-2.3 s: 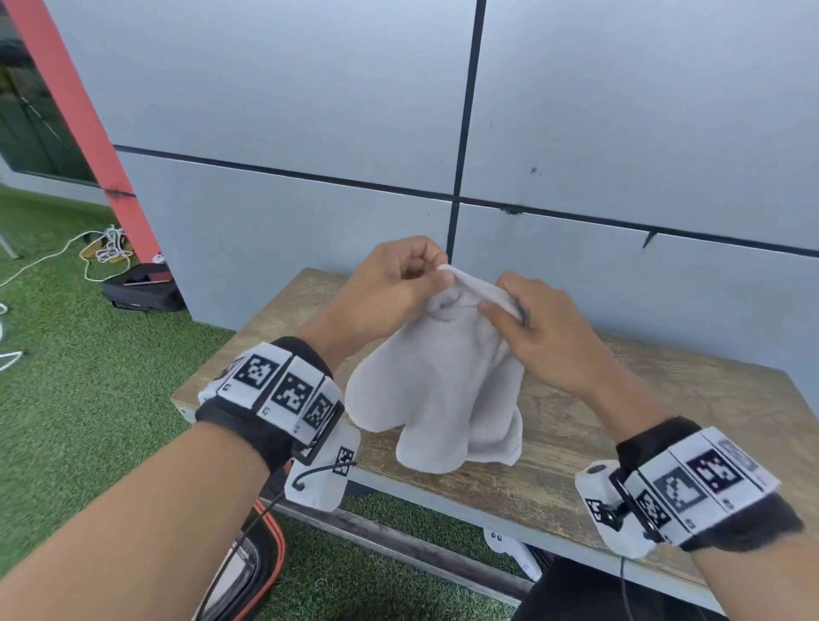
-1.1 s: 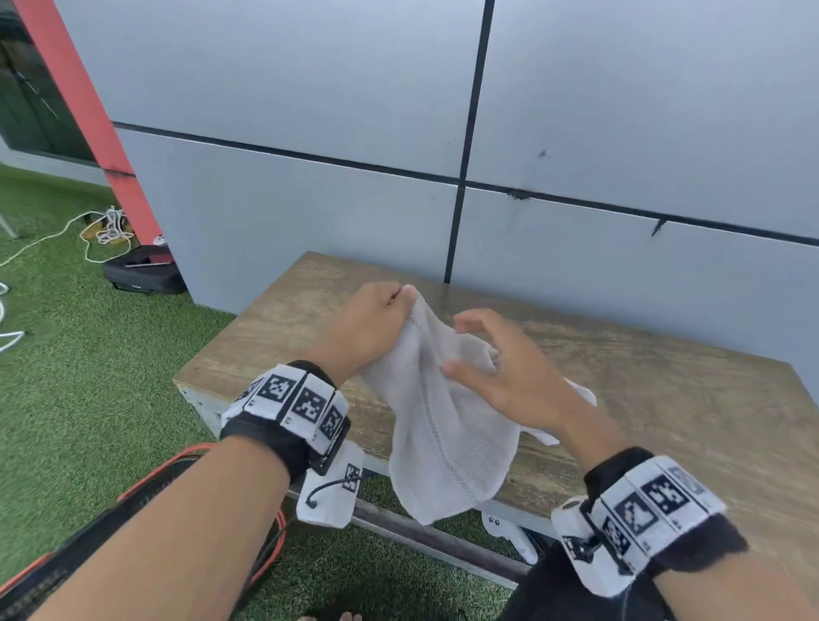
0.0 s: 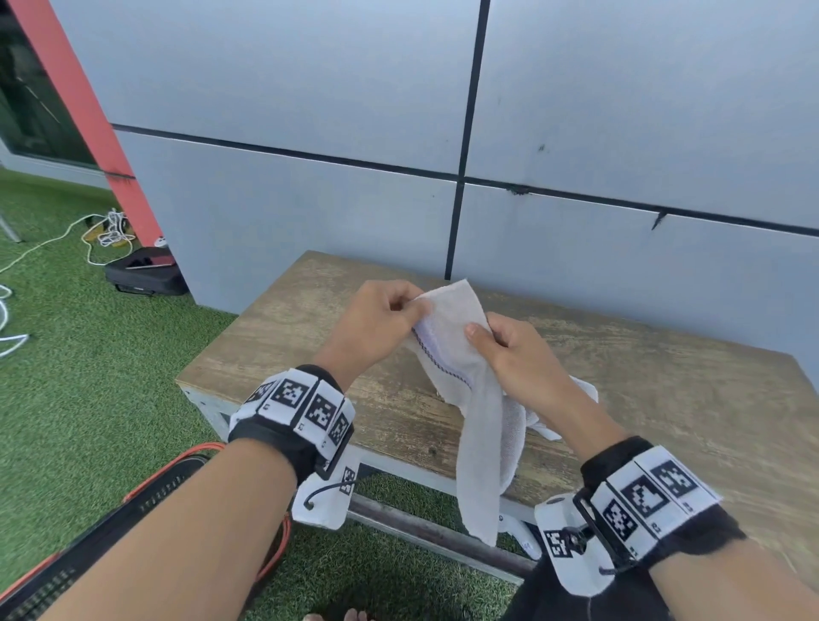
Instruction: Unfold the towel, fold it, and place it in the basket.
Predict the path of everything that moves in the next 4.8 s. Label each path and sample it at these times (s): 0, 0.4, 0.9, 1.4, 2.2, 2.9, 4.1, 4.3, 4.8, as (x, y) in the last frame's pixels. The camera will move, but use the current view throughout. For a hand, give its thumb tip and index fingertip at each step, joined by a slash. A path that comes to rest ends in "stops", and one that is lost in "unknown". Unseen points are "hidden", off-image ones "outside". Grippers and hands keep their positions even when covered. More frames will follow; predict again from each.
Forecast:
white towel with checkered stripe: (480, 397) (476, 388) (485, 386) (495, 388) (484, 412) (495, 239) (508, 232) (502, 221) (455, 200)
left hand: (428, 299)/(431, 309) (429, 265)/(411, 293) (464, 337)/(459, 337) (465, 338)/(469, 341) (462, 389)/(445, 407) (462, 228)/(460, 237) (440, 196)/(447, 204) (436, 166)/(441, 175) (390, 142)/(390, 156)
right hand: (468, 323)/(490, 351) (439, 349)/(448, 355) (473, 346)/(480, 359) (517, 348)/(517, 358) (512, 386)/(513, 395) (531, 241)/(528, 250) (593, 216)/(588, 219) (585, 185)/(583, 186) (559, 166)/(556, 174)

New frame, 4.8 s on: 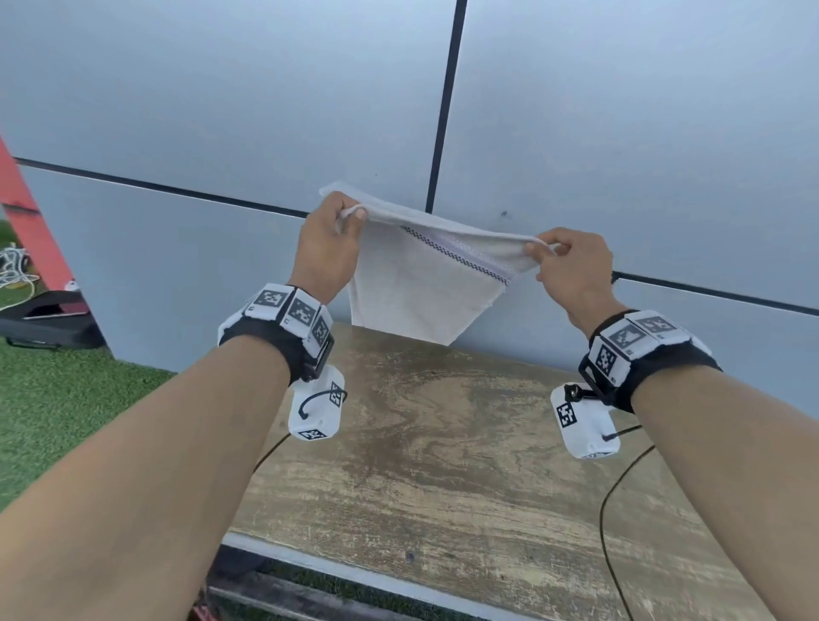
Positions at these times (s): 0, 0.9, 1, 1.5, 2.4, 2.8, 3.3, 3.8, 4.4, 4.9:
white towel with checkered stripe: (429, 271) (429, 328) (427, 341) (423, 410) (424, 486) (418, 485) (418, 475) (427, 456) (414, 441) (379, 461)
left hand: (359, 211)/(360, 225) (317, 301)/(325, 303) (315, 317)/(323, 316) (308, 410)/(290, 416) (316, 445)/(320, 453) (324, 455)/(316, 469) (345, 387)/(332, 399) (362, 375)/(360, 382) (362, 345)/(339, 361) (361, 373)/(351, 387)
right hand: (531, 241)/(528, 248) (524, 311)/(529, 327) (527, 342)/(529, 356) (542, 435)/(543, 450) (531, 449)/(525, 466) (500, 463)/(505, 480) (492, 420)/(498, 434) (485, 418)/(480, 419) (490, 392)/(489, 393) (399, 404)/(394, 409)

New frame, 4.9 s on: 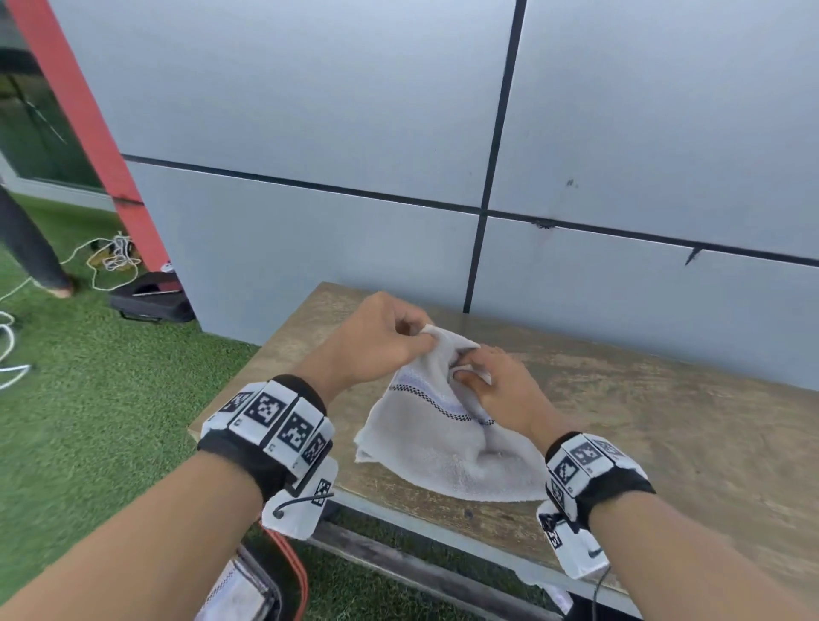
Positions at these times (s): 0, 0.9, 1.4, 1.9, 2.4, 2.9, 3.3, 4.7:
white towel with checkered stripe: (442, 423) (416, 427) (414, 448) (408, 464) (404, 466) (405, 465) (409, 464) (411, 465)
left hand: (426, 339)/(416, 351) (378, 336)/(353, 352) (340, 358)/(309, 375) (297, 406)/(271, 422) (290, 415)/(267, 434) (302, 417)/(284, 434) (304, 420)/(288, 436) (312, 426)/(294, 444)
right hand: (459, 373)/(455, 378) (453, 360)/(451, 364) (479, 414)/(479, 418) (483, 440)/(491, 450) (492, 427)/(502, 436) (480, 439)/(490, 444) (498, 431)/(496, 425) (473, 434)/(484, 440)

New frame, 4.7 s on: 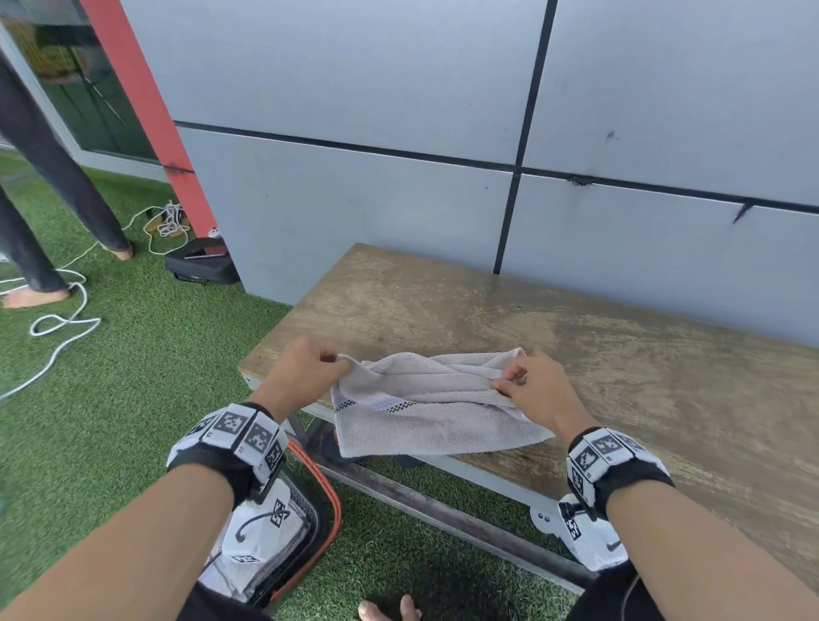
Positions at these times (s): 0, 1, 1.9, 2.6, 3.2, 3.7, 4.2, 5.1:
white towel with checkered stripe: (435, 405) (435, 406) (496, 270) (512, 334) (519, 310) (517, 240) (487, 436) (466, 400)
left hand: (345, 365)/(329, 377) (349, 373)/(333, 392) (362, 195)/(364, 205) (386, 249)/(383, 241) (385, 210)/(388, 211) (381, 176)/(381, 188) (382, 447)/(368, 459) (375, 355)/(377, 361)
right hand: (495, 382)/(506, 388) (500, 380)/(508, 392) (637, 177)/(651, 173) (667, 225)/(665, 228) (670, 194)/(658, 193) (700, 185)/(686, 189) (612, 457)/(604, 470) (543, 343)/(541, 355)

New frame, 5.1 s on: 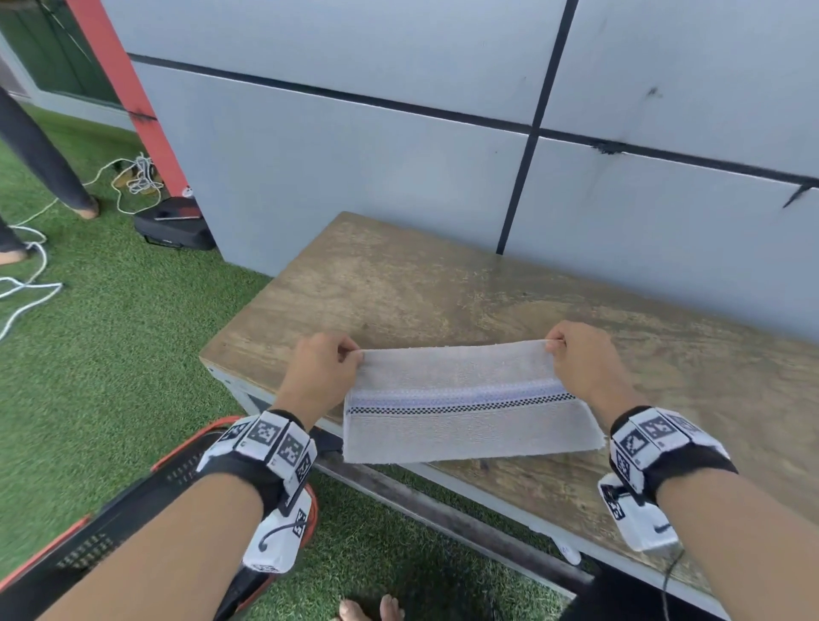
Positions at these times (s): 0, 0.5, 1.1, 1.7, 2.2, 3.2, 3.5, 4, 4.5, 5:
white towel with checkered stripe: (461, 402) (464, 401) (473, 422) (484, 392) (486, 395) (476, 382) (476, 383) (476, 385) (475, 388) (508, 409)
left hand: (357, 347)/(360, 354) (360, 351)/(358, 352) (359, 363)/(352, 370) (370, 412)/(357, 403) (365, 394)/(353, 415) (478, 384)/(474, 345) (457, 377)/(446, 337) (426, 376)/(404, 337) (427, 404)/(380, 371) (408, 459)/(430, 441)
right hand: (552, 339)/(549, 353) (552, 342)/(553, 350) (586, 367)/(588, 373) (602, 446)/(603, 434) (611, 422)/(638, 452) (493, 391)/(497, 354) (498, 390)/(529, 349) (524, 391)/(562, 357) (527, 426)/(518, 399) (528, 473)/(500, 409)

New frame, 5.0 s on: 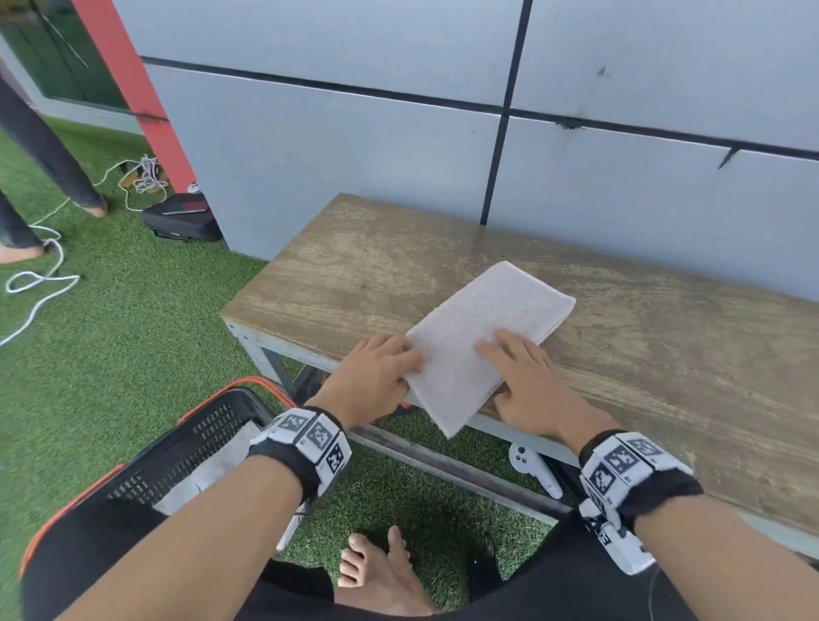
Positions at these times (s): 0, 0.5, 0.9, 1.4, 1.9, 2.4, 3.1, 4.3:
white towel with checkered stripe: (484, 339) (495, 344) (484, 356) (487, 355) (484, 354) (474, 358) (404, 347) (179, 487)
left hand: (402, 381)/(420, 368) (483, 363)/(474, 353) (458, 334)/(441, 358) (461, 326)/(445, 356) (491, 362)/(485, 332) (446, 332)/(415, 322) (403, 335)/(374, 325) (161, 508)/(146, 499)
right hand: (501, 391)/(478, 342) (509, 356)/(507, 359) (514, 347)/(521, 363) (523, 342)/(541, 363) (503, 360)/(501, 329) (504, 355)/(513, 363) (431, 348)/(448, 344) (212, 464)/(195, 455)

